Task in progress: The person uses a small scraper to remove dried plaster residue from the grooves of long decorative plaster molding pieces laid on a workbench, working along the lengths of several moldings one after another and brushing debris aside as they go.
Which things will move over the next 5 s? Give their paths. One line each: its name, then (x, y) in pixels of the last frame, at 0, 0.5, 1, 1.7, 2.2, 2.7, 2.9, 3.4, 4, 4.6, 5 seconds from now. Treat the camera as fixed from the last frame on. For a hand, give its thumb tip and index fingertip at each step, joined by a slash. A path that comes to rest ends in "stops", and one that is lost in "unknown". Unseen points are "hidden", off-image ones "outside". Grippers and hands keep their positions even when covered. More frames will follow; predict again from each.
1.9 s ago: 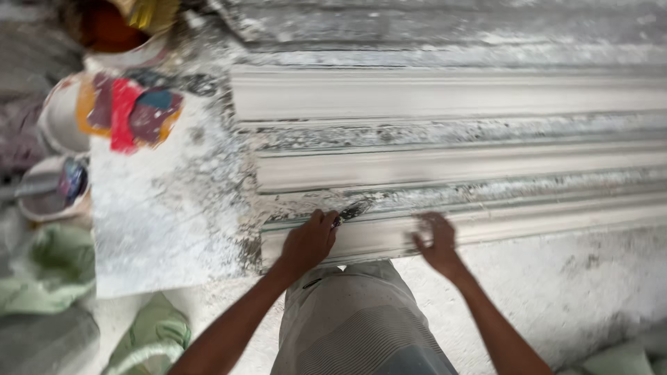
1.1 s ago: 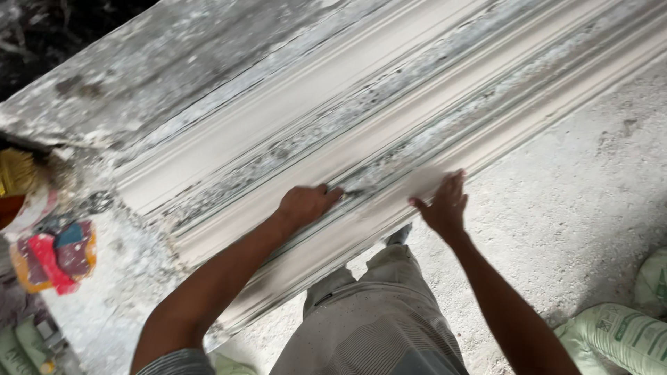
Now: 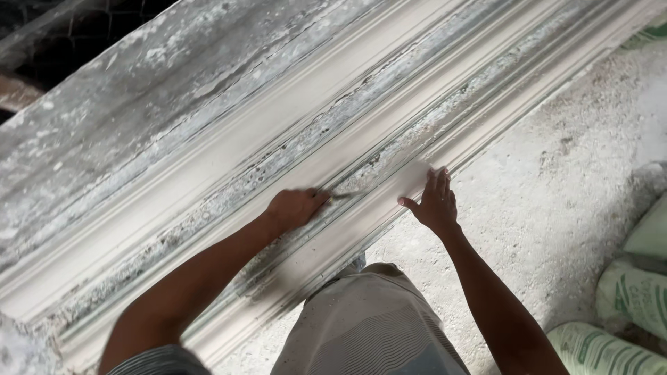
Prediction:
small metal scraper knife with dark handle: (333, 196) (369, 175) (383, 166) (384, 168) (408, 139) (412, 143) (412, 145) (438, 114) (424, 133) (405, 147) (431, 129)
left hand: (321, 205)/(324, 193) (348, 183)/(358, 173) (372, 171)/(375, 166) (364, 176)/(374, 165) (398, 146)/(405, 141) (400, 149)/(407, 143) (404, 150)/(412, 142) (428, 121)/(431, 116) (413, 146)/(422, 128) (388, 160)/(399, 146) (406, 142)/(417, 126)
right hand: (396, 197)/(435, 162) (396, 202)/(439, 167) (395, 202)/(438, 167) (395, 198)/(432, 167) (411, 179)/(461, 146) (409, 183)/(456, 152) (410, 183)/(455, 154) (407, 186)/(448, 160) (486, 125)/(527, 92) (490, 122)/(527, 89) (492, 122)/(529, 92)

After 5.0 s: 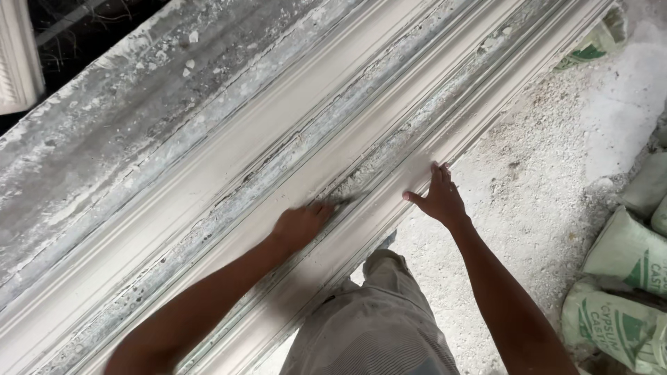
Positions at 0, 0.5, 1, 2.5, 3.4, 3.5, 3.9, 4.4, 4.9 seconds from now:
small metal scraper knife with dark handle: (340, 205) (400, 146) (363, 183) (450, 99) (480, 64) (472, 73) (507, 48) (537, 15) outside
left hand: (315, 221)/(325, 203) (385, 155)/(390, 151) (342, 197)/(356, 181) (431, 113)/(437, 102) (460, 75)/(472, 64) (451, 86)/(463, 73) (488, 60)/(495, 47) (526, 20)/(527, 14) outside
right hand: (399, 195)/(436, 158) (401, 197)/(437, 162) (396, 205)/(429, 172) (480, 117)/(509, 92) (498, 128)/(495, 113) (530, 102)/(521, 97) (569, 24)/(597, 1) (562, 36)/(589, 14) (560, 39)/(587, 15)

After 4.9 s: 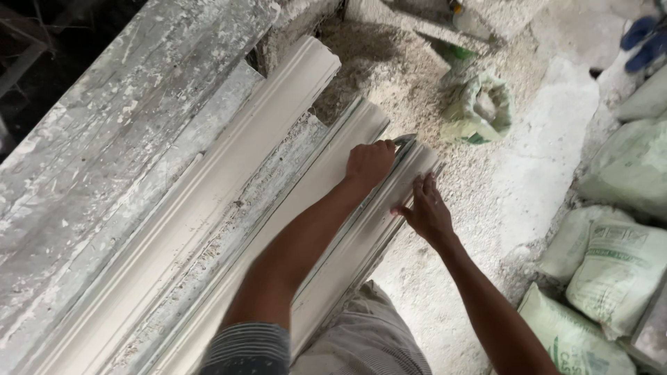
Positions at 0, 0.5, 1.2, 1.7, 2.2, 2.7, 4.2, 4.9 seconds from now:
small metal scraper knife with dark handle: (398, 142) (289, 284) outside outside outside outside outside outside
left hand: (381, 152)/(380, 149) (294, 304)/(282, 290) outside outside outside outside outside outside
right hand: (391, 211)/(422, 174) (391, 182)/(400, 168) outside outside outside outside outside outside

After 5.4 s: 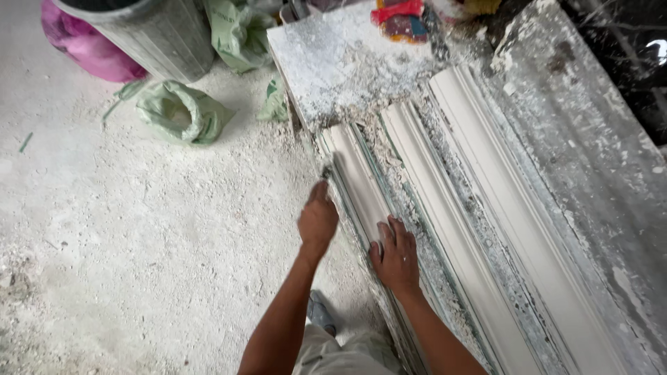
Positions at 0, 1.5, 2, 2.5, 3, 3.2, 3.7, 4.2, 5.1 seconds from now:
small metal scraper knife with dark handle: (325, 175) (317, 188) (338, 248) (364, 277) (390, 332) (395, 341) outside outside outside
left hand: (327, 198)/(324, 180) (324, 195)/(313, 178) (307, 256)/(322, 254) (336, 267)/(348, 272) (364, 325)/(377, 329) (368, 332)/(379, 336) outside outside outside
right hand: (376, 244)/(383, 224) (371, 242)/(379, 223) (375, 250)/(386, 234) outside (368, 359)/(389, 363) (363, 372)/(379, 372) outside outside outside

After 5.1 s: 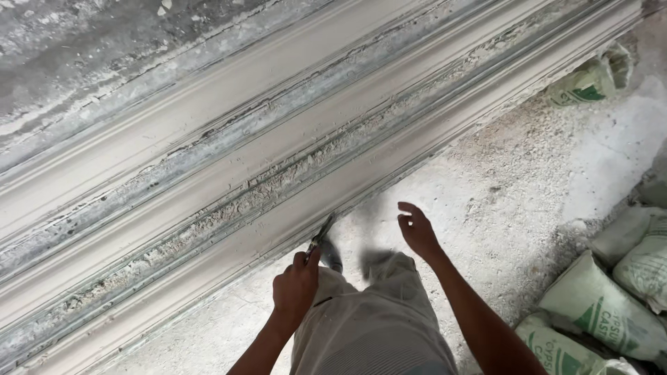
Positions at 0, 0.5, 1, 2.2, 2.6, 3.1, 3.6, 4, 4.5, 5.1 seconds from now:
small metal scraper knife with dark handle: (320, 235) (352, 208) (421, 160) (451, 141) (469, 130) (479, 121) (508, 109) (509, 113) (525, 105) (557, 80)
left hand: (312, 263)/(317, 248) (344, 237)/(349, 222) (415, 185)/(417, 175) (449, 161)/(453, 146) (466, 149)/(468, 137) (483, 138)/(483, 128) (509, 130)/(507, 120) (516, 131)/(515, 119) (525, 121)/(524, 112) (556, 97)/(555, 88)
right hand: (399, 215)/(399, 202) (398, 204)/(396, 193) (460, 188)/(451, 180) (510, 148)/(501, 145) (523, 124)/(511, 120) (580, 64)/(571, 60) (578, 59)/(568, 58) (543, 99)/(517, 109) (555, 92)/(535, 100) (584, 70)/(563, 76)

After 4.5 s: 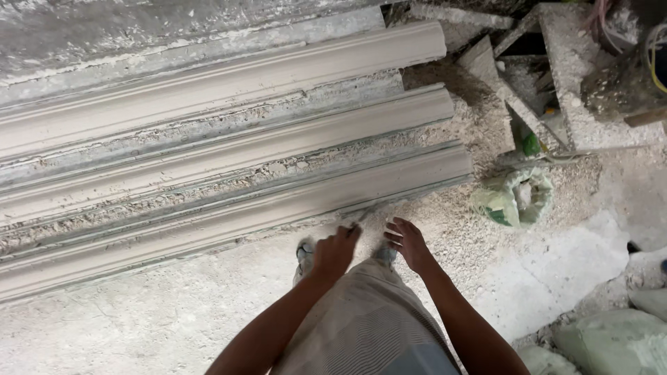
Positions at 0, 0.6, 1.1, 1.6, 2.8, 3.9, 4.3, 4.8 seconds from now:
small metal scraper knife with dark handle: (356, 223) (399, 207) (434, 200) (443, 197) (374, 245) (146, 359) (76, 349) outside
left hand: (349, 239)/(354, 230) (391, 225)/(396, 215) (423, 221)/(427, 211) (436, 216)/(438, 207) (371, 260)/(377, 236) (160, 366)/(155, 364) (69, 356)/(96, 347) outside
right hand: (399, 218)/(393, 216) (437, 204)/(426, 201) (464, 189)/(457, 181) (463, 186)/(454, 175) (435, 221)/(428, 218) (182, 323)/(182, 322) (102, 346)/(97, 329) (7, 332)/outside

